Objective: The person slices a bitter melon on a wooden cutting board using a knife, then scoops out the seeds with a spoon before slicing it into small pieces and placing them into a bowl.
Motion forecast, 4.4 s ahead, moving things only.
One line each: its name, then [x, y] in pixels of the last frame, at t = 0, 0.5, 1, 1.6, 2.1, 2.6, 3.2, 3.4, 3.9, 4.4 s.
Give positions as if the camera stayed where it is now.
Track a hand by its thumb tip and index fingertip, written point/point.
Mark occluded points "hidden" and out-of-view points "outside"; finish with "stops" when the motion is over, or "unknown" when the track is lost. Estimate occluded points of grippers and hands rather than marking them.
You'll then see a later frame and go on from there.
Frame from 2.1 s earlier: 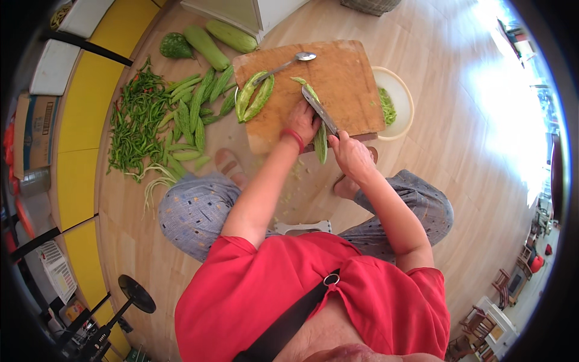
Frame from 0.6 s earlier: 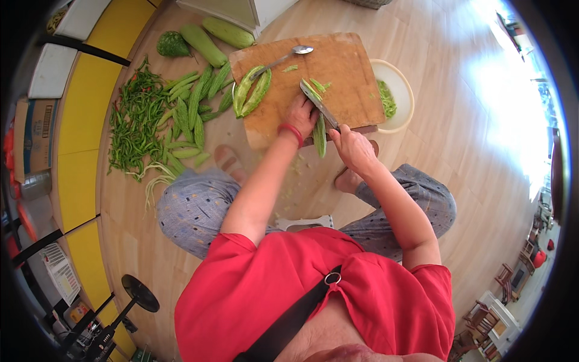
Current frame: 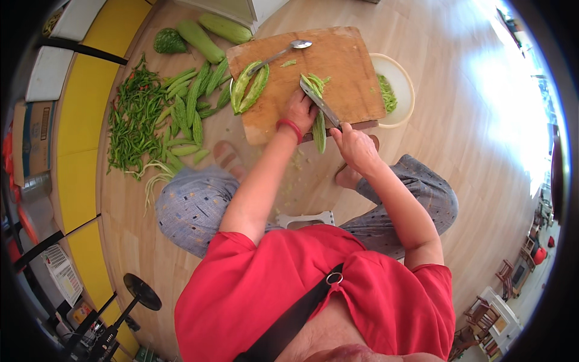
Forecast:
steel kitchen cleaver: [320, 103] [321, 104] [321, 105] [319, 99] [317, 100] [316, 99] [320, 104] [322, 109] [318, 102] [328, 91]
long pale bitter melon piece: [318, 125] [319, 126] [320, 126] [320, 125] [320, 128] [321, 129] [320, 127] [319, 129] [318, 111] [318, 92]
left hand: [317, 105]/[316, 92] [317, 105]/[317, 95] [318, 105]/[316, 98] [318, 108]/[317, 101] [317, 108]/[317, 103] [315, 111]/[317, 107] [313, 109]/[316, 107] [313, 110]/[316, 106] [329, 119]/[319, 106] [317, 98]/[317, 86]
right hand: [335, 131]/[347, 135] [335, 132]/[347, 135] [336, 133]/[348, 138] [330, 126]/[342, 131] [329, 127]/[342, 132] [329, 125]/[342, 130] [334, 127]/[347, 132] [336, 134]/[349, 139] [332, 123]/[343, 130] [340, 114]/[347, 123]

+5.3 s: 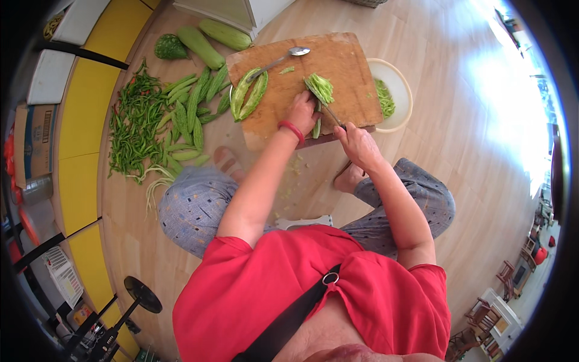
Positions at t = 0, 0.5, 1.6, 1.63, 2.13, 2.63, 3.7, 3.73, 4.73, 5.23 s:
steel kitchen cleaver: [325, 106] [322, 103] [317, 100] [316, 100] [317, 101] [318, 103] [322, 118] [321, 117] [323, 123] [324, 125]
left hand: [319, 113]/[319, 99] [320, 117]/[318, 104] [320, 115]/[317, 107] [320, 115]/[317, 108] [320, 114]/[318, 108] [319, 115]/[316, 110] [313, 134]/[317, 117] [312, 135]/[317, 118] stops
right hand: [338, 129]/[350, 136] [335, 127]/[347, 134] [328, 129]/[340, 135] [328, 127]/[340, 134] [329, 128]/[340, 135] [330, 128]/[341, 136] [334, 142]/[345, 147] [333, 141]/[345, 146] [335, 148]/[347, 154] [336, 156]/[348, 160]

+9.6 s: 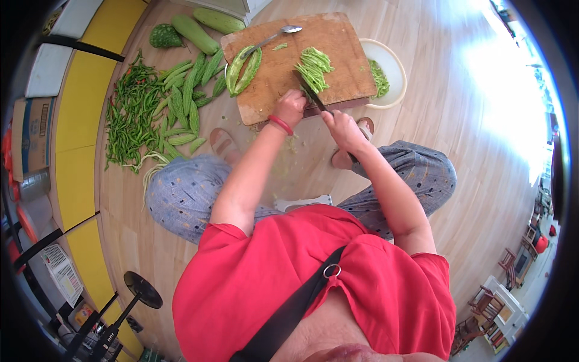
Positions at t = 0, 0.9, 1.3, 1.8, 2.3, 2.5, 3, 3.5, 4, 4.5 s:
steel kitchen cleaver: [312, 92] [313, 99] [307, 93] [303, 88] [303, 89] [306, 94] [317, 83] [323, 72] [378, 60] [330, 65]
hollowed bitter melon half: [233, 70] [233, 70] [233, 70] [233, 70] [233, 70] [233, 70] [233, 70] [233, 70] [237, 65] [251, 75]
pile of bitter melon slices: [313, 69] [313, 69] [313, 69] [313, 69] [313, 69] [313, 69] [314, 63] [328, 64] [374, 69] [379, 76]
left hand: [305, 103]/[304, 103] [306, 102]/[305, 103] [302, 102]/[301, 103] [300, 100]/[300, 99] [300, 97]/[300, 97] [300, 98]/[300, 99] [285, 88]/[285, 82] [243, 85]/[242, 78] [252, 84]/[240, 77] [254, 90]/[250, 88]
right hand: [324, 119]/[332, 123] [326, 124]/[337, 127] [321, 116]/[331, 122] [315, 111]/[326, 120] [317, 111]/[329, 121] [320, 115]/[331, 121] [331, 103]/[336, 121] [337, 85]/[341, 104] [376, 76]/[380, 85] [344, 79]/[345, 96]

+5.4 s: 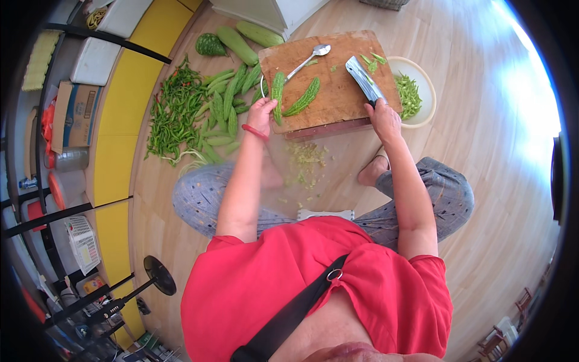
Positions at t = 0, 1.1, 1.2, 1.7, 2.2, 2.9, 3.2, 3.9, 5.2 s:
steel kitchen cleaver: [365, 81] [363, 82] [362, 81] [363, 82] [345, 93] [338, 88] [339, 94] stops
hollowed bitter melon half: [278, 96] [331, 97] [331, 97] [331, 97] [333, 98] [339, 103] [339, 106] stops
hollowed bitter melon half: [305, 99] [304, 99] [305, 96] [327, 90] [330, 93] [337, 100] [338, 103] stops
left hand: [276, 101]/[279, 101] [313, 92]/[310, 82] [306, 104]/[301, 91] [336, 94]/[321, 84] [332, 99]/[326, 84] [335, 105]/[335, 95] stops
right hand: [367, 106]/[379, 108] [363, 109]/[376, 108] [362, 108]/[375, 108] [364, 107]/[376, 109] [357, 109]/[360, 119] [351, 108]/[359, 116] [355, 114]/[363, 123] [351, 109]/[359, 115] [348, 116]/[359, 123]

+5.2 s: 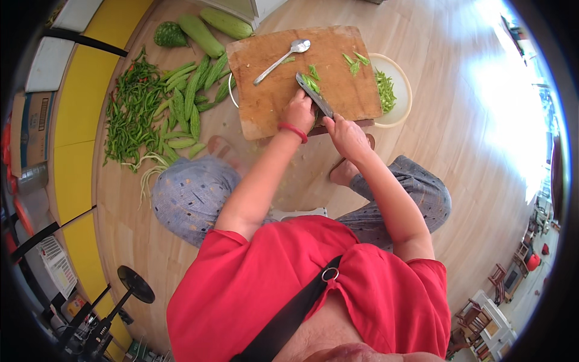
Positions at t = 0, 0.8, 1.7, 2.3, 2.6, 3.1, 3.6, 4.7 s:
steel kitchen cleaver: [315, 95] [317, 97] [312, 94] [312, 95] [313, 107] [321, 91] [318, 100] [317, 104]

